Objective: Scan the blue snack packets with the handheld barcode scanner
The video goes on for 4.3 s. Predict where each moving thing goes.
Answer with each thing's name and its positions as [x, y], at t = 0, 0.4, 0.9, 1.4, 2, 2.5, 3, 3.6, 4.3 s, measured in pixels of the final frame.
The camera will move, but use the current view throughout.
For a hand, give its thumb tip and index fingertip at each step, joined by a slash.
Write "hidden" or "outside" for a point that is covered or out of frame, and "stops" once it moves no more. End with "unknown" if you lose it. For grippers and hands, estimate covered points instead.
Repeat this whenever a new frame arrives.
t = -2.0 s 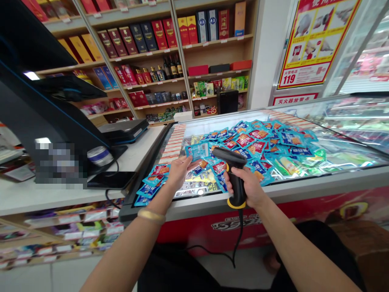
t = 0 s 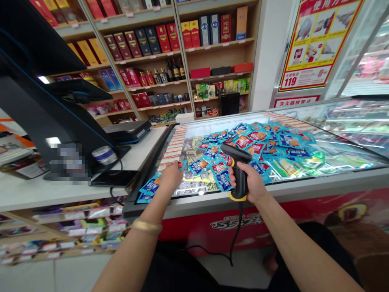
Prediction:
black and yellow barcode scanner: [239, 166] [240, 167] [239, 168] [234, 171] [233, 174] [233, 173] [262, 162] [260, 165] [244, 171]
blue snack packet: [180, 165] [184, 159] [188, 157] [196, 160] [199, 156] [201, 159] hidden hidden hidden
blue snack packet: hidden hidden [170, 174] [170, 174] [170, 174] [170, 174] [170, 174] [170, 174] [197, 160]
left hand: [181, 170]/[178, 163] [183, 161]/[185, 156] [190, 156]/[191, 154] [202, 165]/[190, 157] [201, 162]/[201, 162] [203, 164]/[203, 168] [219, 154]/[223, 145] [191, 168]/[188, 152] [193, 159]/[193, 161]
right hand: [236, 164]/[232, 165] [236, 163]/[232, 165] [236, 165]/[232, 167] [229, 170]/[228, 175] [227, 173]/[227, 180] [227, 172]/[225, 174] [260, 160]/[253, 160] [257, 162]/[252, 163] [239, 169]/[236, 173]

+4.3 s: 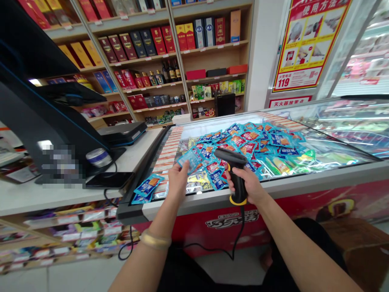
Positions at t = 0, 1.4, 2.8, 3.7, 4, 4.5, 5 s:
black and yellow barcode scanner: [235, 170] [240, 167] [227, 171] [226, 172] [257, 160] [272, 156] [241, 165]
blue snack packet: [150, 184] [199, 150] hidden hidden hidden hidden hidden
blue snack packet: hidden hidden [179, 163] [192, 159] [215, 149] hidden hidden
left hand: [187, 160]/[187, 162] [198, 153]/[201, 152] [177, 167]/[179, 158] [192, 165]/[192, 158] [210, 158]/[214, 144] [228, 157]/[227, 143] [176, 177]/[169, 165]
right hand: [231, 169]/[229, 172] [236, 165]/[233, 166] [222, 169]/[221, 172] [221, 174]/[219, 175] [253, 159]/[248, 159] [271, 154]/[265, 153] [239, 163]/[234, 163]

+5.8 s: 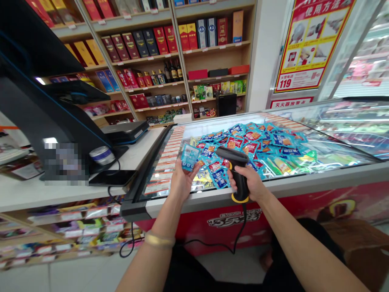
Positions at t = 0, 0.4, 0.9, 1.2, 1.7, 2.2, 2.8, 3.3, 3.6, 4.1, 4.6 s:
black and yellow barcode scanner: [236, 169] [236, 169] [240, 167] [270, 161] [267, 163] [268, 162] [267, 163] [267, 163] [268, 162] [246, 168] [241, 172]
blue snack packet: [190, 157] [202, 157] [205, 157] [224, 171] [226, 171] [229, 163] hidden hidden hidden hidden hidden
blue snack packet: hidden hidden hidden hidden hidden hidden [230, 176] [230, 176] [225, 174] [200, 161] [206, 162]
left hand: [182, 159]/[191, 160] [197, 159]/[205, 161] [202, 159]/[207, 158] [229, 178]/[225, 159] [236, 181]/[216, 156] [236, 173]/[221, 148] [232, 167]/[225, 142] [232, 167]/[232, 154] [229, 186]/[224, 163] [196, 159]/[202, 159] [204, 162]/[206, 162]
right hand: [233, 168]/[231, 169] [232, 170]/[229, 173] [239, 167]/[234, 168] [268, 158]/[262, 158] [264, 159]/[258, 160] [266, 158]/[260, 159] [265, 159]/[260, 161] [265, 159]/[260, 161] [266, 160]/[260, 160] [243, 167]/[239, 167] [237, 174]/[234, 176]

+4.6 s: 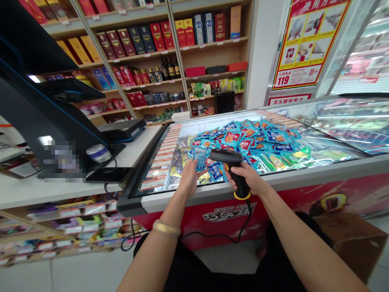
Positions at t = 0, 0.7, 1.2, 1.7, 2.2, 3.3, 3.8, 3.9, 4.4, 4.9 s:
black and yellow barcode scanner: [233, 168] [232, 167] [204, 171] [234, 163] [249, 162] [243, 167] [223, 169] [213, 169] [206, 168] [265, 167]
blue snack packet: [200, 159] [190, 158] [158, 163] [154, 163] stops
blue snack packet: hidden hidden hidden [196, 153] [198, 153] [209, 156] [174, 152] [161, 153] [162, 157] [155, 159]
left hand: [199, 159]/[201, 159] [186, 155]/[192, 153] [161, 163]/[155, 160] [194, 160]/[190, 148] [203, 157]/[198, 149] [204, 153]/[213, 159] [178, 154]/[173, 147] [167, 156]/[160, 150] [167, 157]/[159, 150] [234, 177]/[231, 161]
right hand: [229, 170]/[227, 172] [227, 167]/[225, 168] [198, 171]/[199, 172] [230, 162]/[228, 162] [245, 160]/[243, 163] [239, 169]/[236, 171] [218, 171]/[217, 174] [207, 171]/[207, 174] [202, 168]/[200, 169] [261, 166]/[258, 166]

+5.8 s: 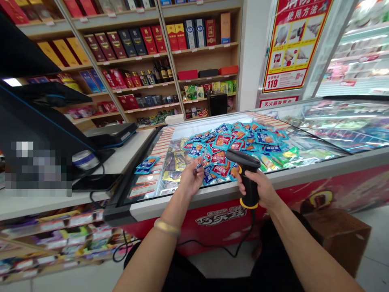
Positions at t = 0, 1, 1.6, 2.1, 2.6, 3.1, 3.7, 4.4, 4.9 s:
black and yellow barcode scanner: [246, 173] [214, 168] [186, 166] [238, 163] [235, 167] [229, 167] [208, 175] [184, 166] [181, 167]
blue snack packet: [201, 165] [171, 156] [149, 162] [148, 163] [148, 163] [148, 163] [148, 163] hidden hidden
blue snack packet: hidden hidden hidden [202, 173] [186, 167] [184, 163] [178, 162] [143, 161] [149, 159]
left hand: [200, 162]/[199, 160] [164, 158]/[164, 157] [151, 161]/[145, 157] [212, 178]/[205, 167] [192, 166]/[187, 162] [182, 164]/[180, 160] [180, 165]/[178, 163] [151, 164]/[145, 158] [156, 165]/[149, 156]
right hand: [243, 172]/[239, 172] [209, 168]/[207, 170] [181, 163]/[181, 166] [234, 162]/[232, 162] [231, 166]/[229, 168] [225, 166]/[223, 168] [204, 181]/[205, 182] [179, 166]/[179, 168] [175, 164]/[176, 167]

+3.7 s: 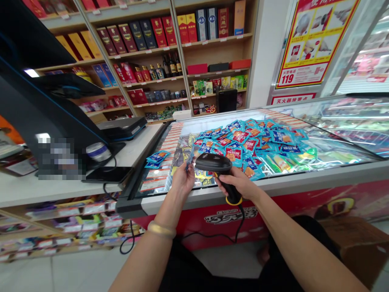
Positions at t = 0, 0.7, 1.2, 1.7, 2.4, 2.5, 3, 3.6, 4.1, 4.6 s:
black and yellow barcode scanner: [221, 173] [196, 162] [192, 163] [241, 154] [265, 155] [265, 156] [250, 167] [240, 166] [196, 172] [245, 162]
blue snack packet: [191, 158] [154, 155] [158, 153] [164, 151] stops
blue snack packet with red label: hidden hidden hidden [214, 162] [216, 148] [213, 149] [212, 151] [190, 151] [158, 156] [156, 161]
left hand: [190, 161]/[188, 159] [161, 158]/[155, 152] [165, 160]/[159, 150] [218, 166]/[211, 148] [215, 148]/[221, 149] [208, 147]/[217, 150] [203, 147]/[214, 149] [192, 152]/[189, 141] [163, 162]/[158, 153] [217, 164]/[207, 148]
right hand: [217, 179]/[217, 180] [191, 162]/[191, 164] [187, 160]/[187, 162] [238, 152]/[235, 153] [265, 153]/[260, 155] [263, 155]/[257, 157] [247, 169]/[244, 171] [235, 168]/[232, 170] [190, 171]/[190, 174] [241, 162]/[235, 162]

